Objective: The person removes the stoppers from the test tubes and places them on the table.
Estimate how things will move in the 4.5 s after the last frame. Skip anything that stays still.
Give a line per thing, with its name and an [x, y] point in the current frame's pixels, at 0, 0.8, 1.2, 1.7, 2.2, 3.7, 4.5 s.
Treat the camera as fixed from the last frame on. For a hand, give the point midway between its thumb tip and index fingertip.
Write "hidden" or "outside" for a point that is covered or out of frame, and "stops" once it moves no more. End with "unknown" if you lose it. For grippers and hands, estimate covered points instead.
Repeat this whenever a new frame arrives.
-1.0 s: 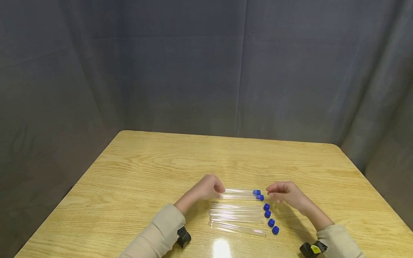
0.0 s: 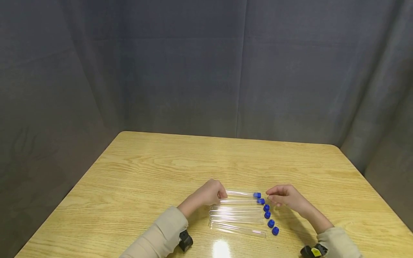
clear test tube: [237, 201] [237, 201] [237, 195] [238, 187] [245, 186] stops
blue stopper: [261, 201] [261, 203] [261, 199] [263, 189] [271, 189] [275, 189] [276, 186]
left hand: [221, 197] [221, 193] [223, 189] [224, 182] [226, 178] stops
right hand: [266, 191] [266, 192] [265, 193] [269, 187] [270, 179] [271, 188] [272, 189]

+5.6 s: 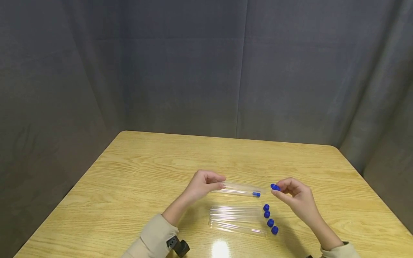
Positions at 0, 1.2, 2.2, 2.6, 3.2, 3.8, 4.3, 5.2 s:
clear test tube: [239, 188] [235, 197] [237, 203] stops
blue stopper: [276, 188] [275, 190] [274, 190] [273, 191] [271, 192] [268, 194] [267, 199] [265, 203]
left hand: [224, 180] [224, 187] [221, 198] [220, 199] [220, 197] [218, 193] [217, 192] [217, 189]
right hand: [273, 186] [271, 188] [269, 186] [269, 189] [267, 188] [264, 190] [263, 196] [264, 192]

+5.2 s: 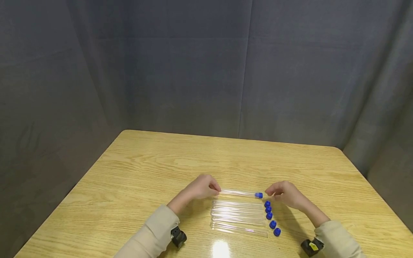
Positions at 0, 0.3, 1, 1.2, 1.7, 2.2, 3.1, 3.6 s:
clear test tube: [237, 193] [237, 193] [237, 193] [237, 193] [237, 194] [236, 191] [236, 183] [238, 178]
blue stopper: [259, 195] [259, 195] [259, 195] [259, 195] [260, 197] [259, 192] [258, 183] [262, 178]
left hand: [219, 189] [223, 182] [227, 185] [226, 188] [226, 189] [227, 188] [226, 179] [226, 175]
right hand: [266, 193] [266, 186] [264, 188] [264, 188] [264, 189] [263, 189] [266, 178] [271, 175]

